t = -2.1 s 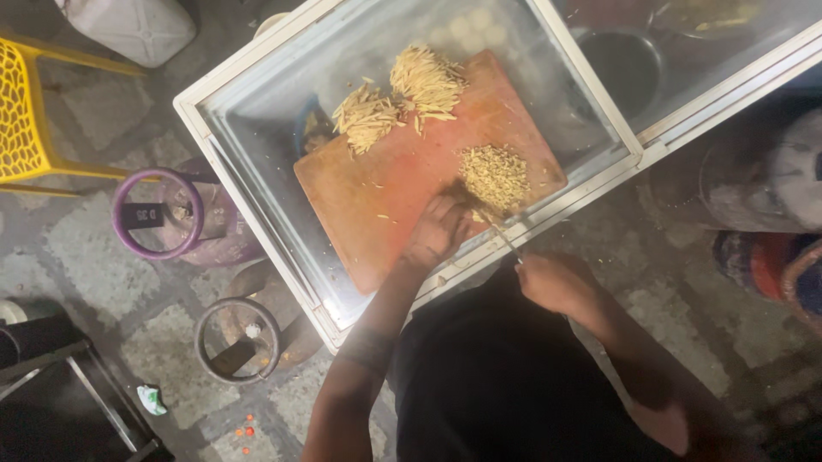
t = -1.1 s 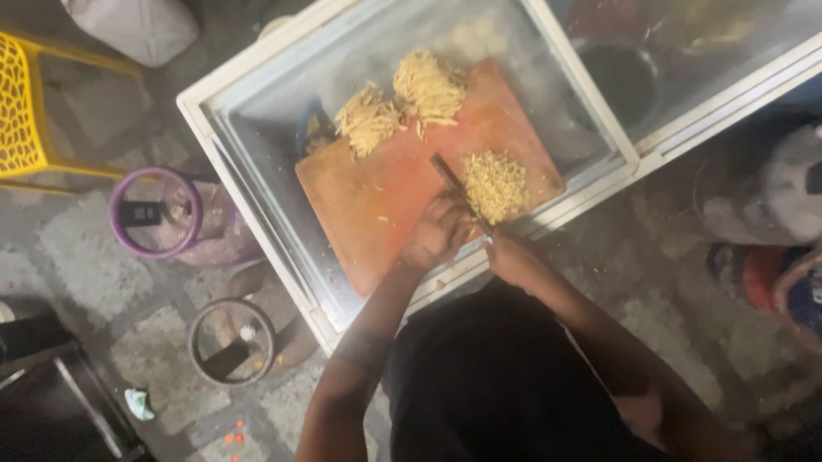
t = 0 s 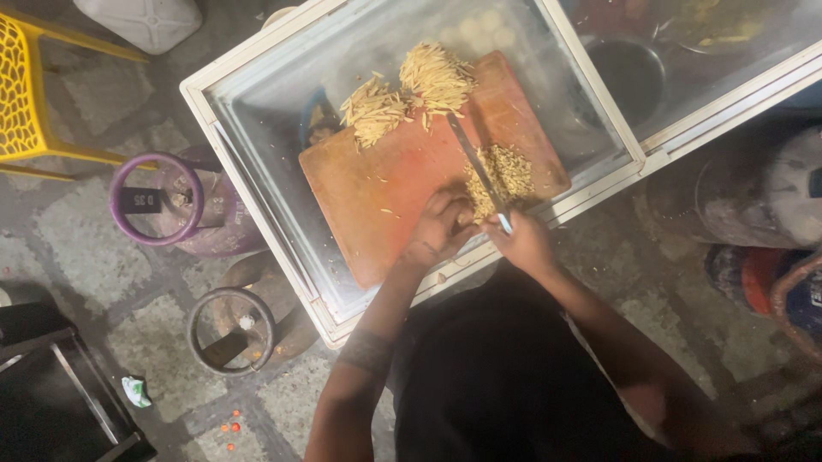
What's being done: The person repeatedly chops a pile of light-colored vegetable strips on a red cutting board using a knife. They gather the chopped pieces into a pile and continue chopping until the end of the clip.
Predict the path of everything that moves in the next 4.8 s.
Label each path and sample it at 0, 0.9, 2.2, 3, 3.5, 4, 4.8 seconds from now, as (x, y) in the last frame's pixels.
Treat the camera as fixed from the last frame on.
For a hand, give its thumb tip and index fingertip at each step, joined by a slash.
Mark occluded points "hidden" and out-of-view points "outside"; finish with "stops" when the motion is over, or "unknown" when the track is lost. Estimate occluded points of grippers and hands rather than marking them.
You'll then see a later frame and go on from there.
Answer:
kitchen knife: (483, 176) (479, 207) (478, 210) (475, 203) stops
right hand: (486, 227)/(492, 219) (495, 252)/(503, 241) (493, 249)/(504, 249) (490, 240)/(488, 218) (494, 237)/(505, 229) (495, 238)/(504, 229) (503, 250)/(503, 242)

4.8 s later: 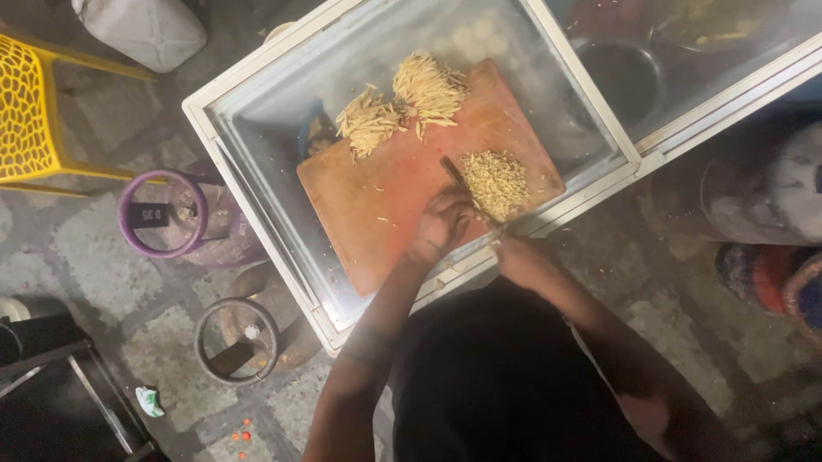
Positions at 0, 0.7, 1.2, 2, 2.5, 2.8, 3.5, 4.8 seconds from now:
kitchen knife: (478, 207) (477, 207) (474, 206) (481, 208) (475, 212) (477, 205) (491, 217) (494, 231)
left hand: (467, 220)/(471, 214) (469, 223)/(467, 208) (466, 216)/(471, 206) (459, 213)/(461, 200) (463, 224)/(467, 213) (466, 222)/(470, 212) (467, 219)/(471, 211) (459, 214)/(462, 203)
right hand: (503, 253)/(503, 246) (497, 244)/(506, 241) (504, 250)/(506, 245) (494, 242)/(498, 239) (487, 243)/(496, 233) (489, 241)/(496, 230) (489, 251)/(490, 218) (499, 266)/(508, 271)

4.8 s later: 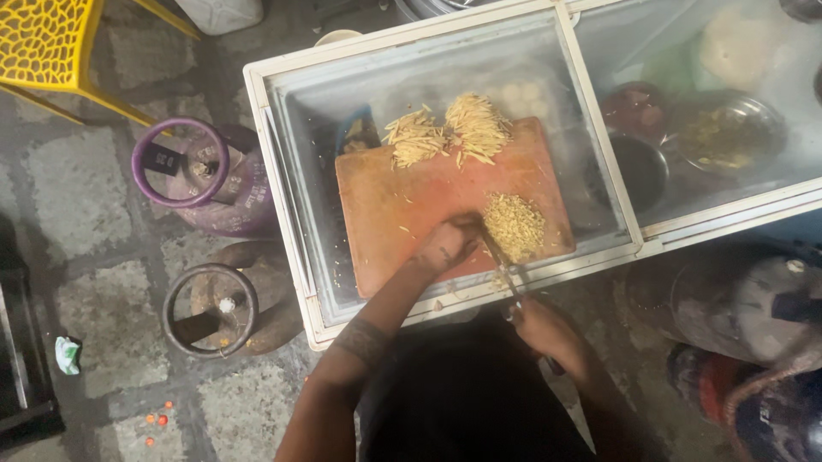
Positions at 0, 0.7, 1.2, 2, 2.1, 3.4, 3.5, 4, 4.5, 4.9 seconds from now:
kitchen knife: (503, 269) (499, 248) (502, 262) (491, 228) (493, 216) (589, 237) (579, 236) (567, 226) (573, 236) (555, 244)
bunch of pale vegetable strips: hidden hidden hidden hidden hidden (426, 136) (424, 146) (427, 143) (424, 139) (465, 215)
left hand: (476, 244)/(481, 235) (473, 241)/(477, 229) (476, 237)/(480, 229) (442, 233)/(438, 216) (437, 232)/(421, 211) (450, 135)/(418, 102) (448, 137)/(416, 113) (442, 133)/(422, 128) (437, 110)/(424, 124) (477, 211)/(465, 198)
right hand: (502, 305)/(508, 311) (507, 284)/(515, 278) (503, 294)/(512, 292) (502, 266)/(520, 259) (504, 265)/(514, 261) (576, 272)/(573, 281) (567, 268)/(565, 276) (555, 261)/(553, 264) (560, 273)/(560, 280) (550, 286)/(550, 295)

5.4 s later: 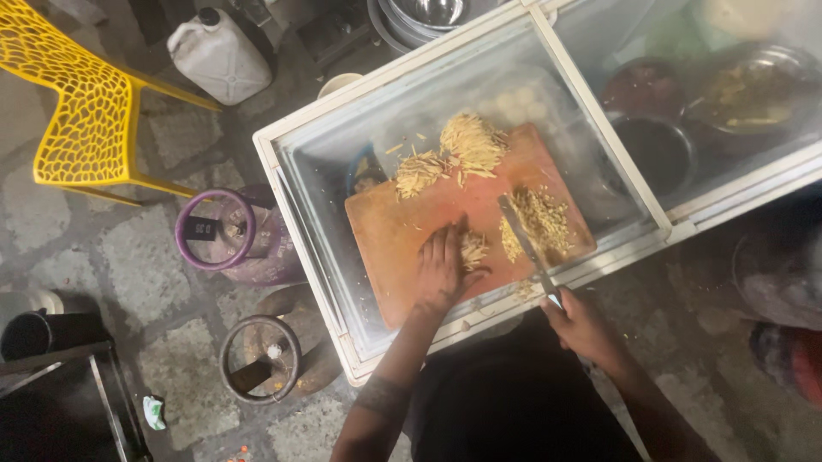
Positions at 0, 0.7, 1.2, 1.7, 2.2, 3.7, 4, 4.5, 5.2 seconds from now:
kitchen knife: (533, 257) (486, 221) (473, 214) (480, 228) (482, 221) (465, 217) (453, 227) (507, 240) (510, 253)
left hand: (486, 274)/(456, 225) (477, 273)/(463, 234) (468, 258)/(467, 233) (464, 264)/(467, 234) (471, 269)/(465, 240) (472, 273)/(459, 234) (473, 273)/(460, 232) (475, 270)/(474, 242) (487, 278)/(481, 243)
right hand: (540, 304)/(543, 302) (483, 253)/(496, 263) (478, 260)/(498, 261) (481, 268)/(489, 268) (485, 262)/(491, 256) (498, 249)/(498, 243) (479, 256)/(488, 252) (517, 277)/(528, 273) (520, 294)/(528, 291)

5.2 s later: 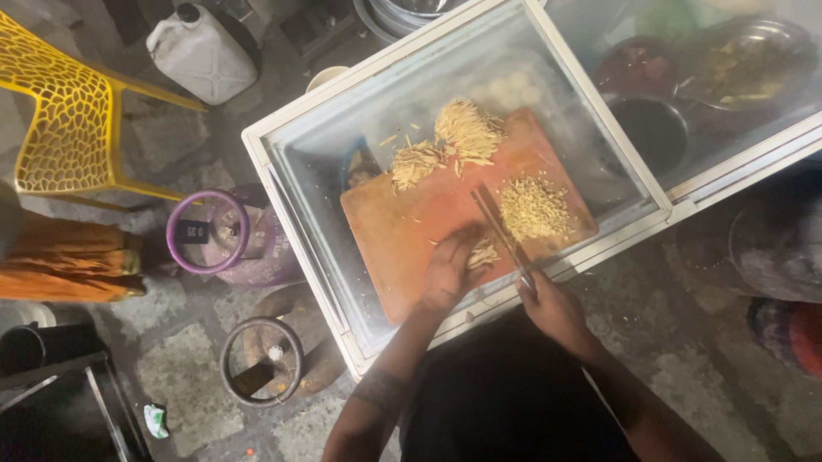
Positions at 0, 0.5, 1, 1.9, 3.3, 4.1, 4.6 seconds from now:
kitchen knife: (510, 244) (496, 233) (518, 262) (507, 264) (494, 253) (503, 250) (512, 253)
left hand: (487, 271)/(480, 235) (487, 270)/(481, 258) (480, 268)/(481, 258) (484, 270)/(484, 261) (484, 270)/(483, 259) (493, 266)/(493, 249) (490, 267)/(490, 258)
right hand: (521, 285)/(529, 281) (513, 274)/(523, 272) (530, 301)/(535, 289) (528, 303)/(532, 297) (519, 298)/(524, 291) (516, 289)/(524, 292) (532, 294)/(535, 284)

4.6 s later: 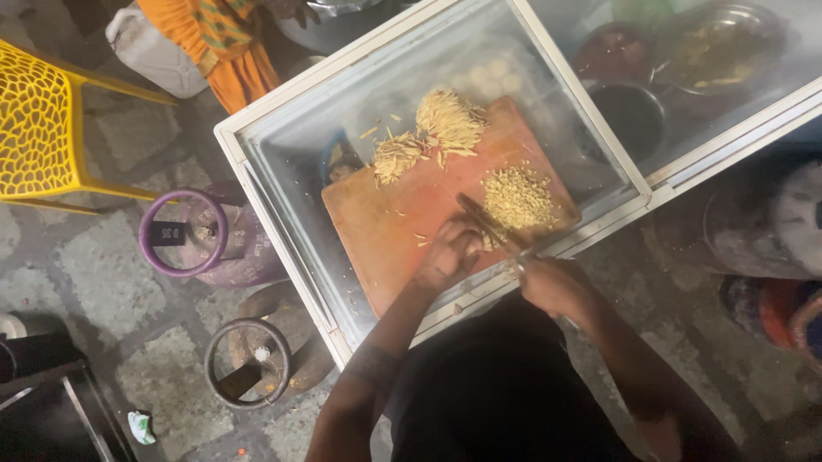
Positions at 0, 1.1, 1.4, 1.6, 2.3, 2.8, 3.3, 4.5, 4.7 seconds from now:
kitchen knife: (500, 239) (509, 255) (506, 251) (484, 232) (508, 257) (484, 235) (501, 244) (496, 251) (488, 233)
right hand: (521, 279)/(523, 269) (515, 281)/(511, 271) (514, 285)/(516, 282) (504, 275)/(510, 273) (516, 286)/(521, 274) (512, 274)/(515, 272) (509, 281)/(514, 273) (503, 283)/(510, 277) (502, 275)/(505, 260)

